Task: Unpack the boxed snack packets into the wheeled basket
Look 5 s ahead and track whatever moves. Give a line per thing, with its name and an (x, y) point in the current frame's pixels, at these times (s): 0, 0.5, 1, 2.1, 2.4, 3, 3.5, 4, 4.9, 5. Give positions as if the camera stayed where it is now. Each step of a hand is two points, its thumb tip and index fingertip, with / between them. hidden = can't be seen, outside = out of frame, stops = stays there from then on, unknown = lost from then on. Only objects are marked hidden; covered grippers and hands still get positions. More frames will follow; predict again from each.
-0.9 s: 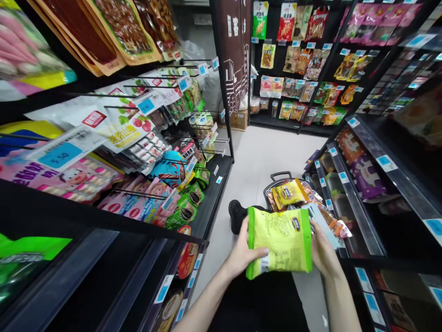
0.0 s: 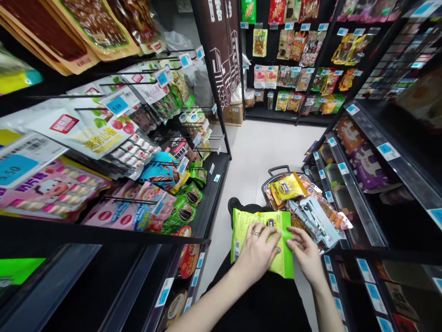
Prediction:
lime green snack packet: (263, 242) (266, 244) (267, 248) (271, 248) (271, 249) (271, 255) (274, 265) (275, 259) (264, 270) (263, 273)
left hand: (279, 248)/(281, 236) (278, 245)/(281, 246) (286, 249)/(284, 249) (270, 249)/(267, 235) (254, 249)/(250, 240) (260, 252)/(263, 249) (268, 244)/(262, 258) (264, 238)/(255, 247) (246, 248)/(241, 260) (242, 250)/(235, 263)
right hand: (287, 239)/(287, 229) (288, 249)/(287, 239) (289, 236)/(291, 232) (297, 236)/(295, 238) (293, 237)/(298, 230) (262, 251)/(263, 246) (258, 256)/(263, 261) (264, 260)/(256, 259) (278, 262)/(283, 269) (278, 262)/(283, 269)

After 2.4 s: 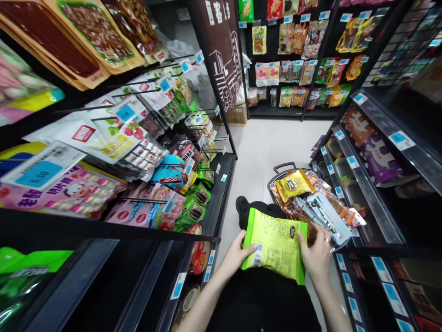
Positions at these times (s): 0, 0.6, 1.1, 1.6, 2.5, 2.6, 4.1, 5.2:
lime green snack packet: (275, 245) (274, 251) (277, 261) (278, 255) (267, 266) (267, 269) (282, 261) (281, 281)
left hand: (257, 245)/(254, 237) (262, 248)/(266, 245) (270, 240)/(264, 254) (266, 234)/(257, 244) (249, 244)/(245, 256) (245, 246)/(239, 259) (274, 266)/(273, 274) (267, 275)/(260, 289)
right hand: (297, 233)/(302, 226) (265, 248)/(266, 242) (261, 252)/(266, 257) (266, 256)/(259, 255) (283, 259)/(288, 265) (282, 259)/(288, 265) (286, 257)/(282, 245) (272, 266)/(273, 272)

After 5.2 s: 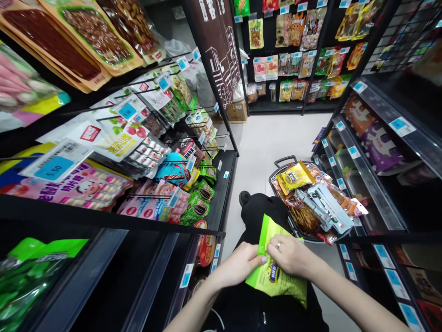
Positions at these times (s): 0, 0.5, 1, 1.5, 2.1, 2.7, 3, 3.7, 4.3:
lime green snack packet: (280, 263) (280, 258) (280, 257) (279, 256) (277, 255) (277, 252) (279, 251) (269, 237) (270, 234)
left hand: (266, 258)/(261, 270) (264, 252)/(258, 262) (260, 252)/(254, 263) (262, 254)/(257, 264) (263, 251)/(264, 260) (268, 236)/(262, 240) (269, 238)/(265, 241) (259, 235)/(267, 232) (267, 229)/(265, 229)
right hand: (271, 249)/(273, 256) (265, 247)/(267, 248) (259, 250)/(263, 248) (259, 247)/(261, 247) (270, 244)/(269, 245) (288, 248)/(286, 252) (308, 255)/(298, 254) (291, 237)/(286, 237) (289, 229)/(286, 234)

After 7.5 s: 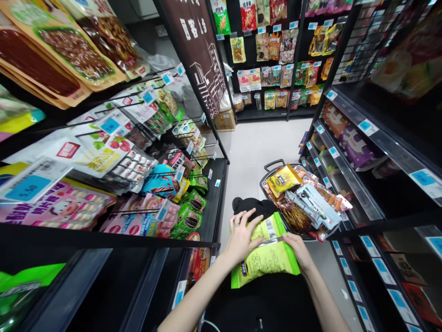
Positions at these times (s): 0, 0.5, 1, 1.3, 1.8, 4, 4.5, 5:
lime green snack packet: (264, 250) (256, 254) (251, 268) (252, 277) (249, 284) hidden (299, 166) (299, 173)
left hand: (264, 238)/(262, 217) (226, 246)/(227, 244) (237, 255)/(238, 264) (234, 254)/(243, 263) (242, 263)/(249, 263) unknown
right hand: (281, 234)/(277, 242) (281, 235)/(278, 239) (285, 236)/(283, 235) (287, 236)/(282, 234) (286, 241)/(280, 242) unknown

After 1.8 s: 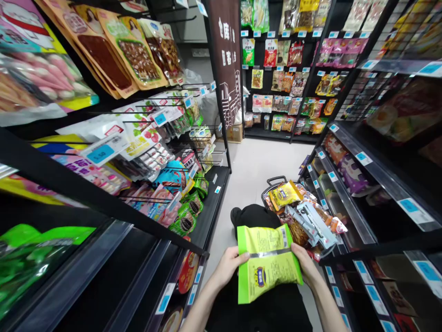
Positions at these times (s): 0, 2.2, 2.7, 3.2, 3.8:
lime green snack packet: (268, 261) hidden (303, 184) (303, 190) (303, 199)

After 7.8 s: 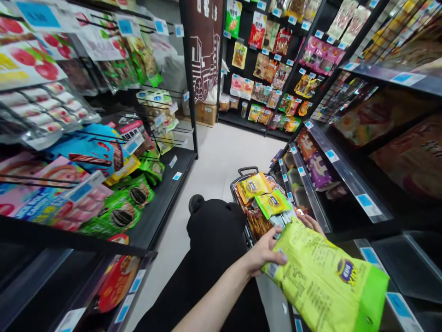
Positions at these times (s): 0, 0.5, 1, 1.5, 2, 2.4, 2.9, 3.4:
lime green snack packet: (325, 279) (303, 254) (298, 267) (283, 253) (284, 257) (288, 266) (289, 257) (292, 256)
left hand: (290, 263)/(288, 234) (296, 271)/(291, 239) (298, 256)/(294, 235) (288, 246)/(295, 235) (291, 247)/(290, 249) (294, 252)/(289, 258) (295, 247)/(288, 245) (286, 242)/(289, 247)

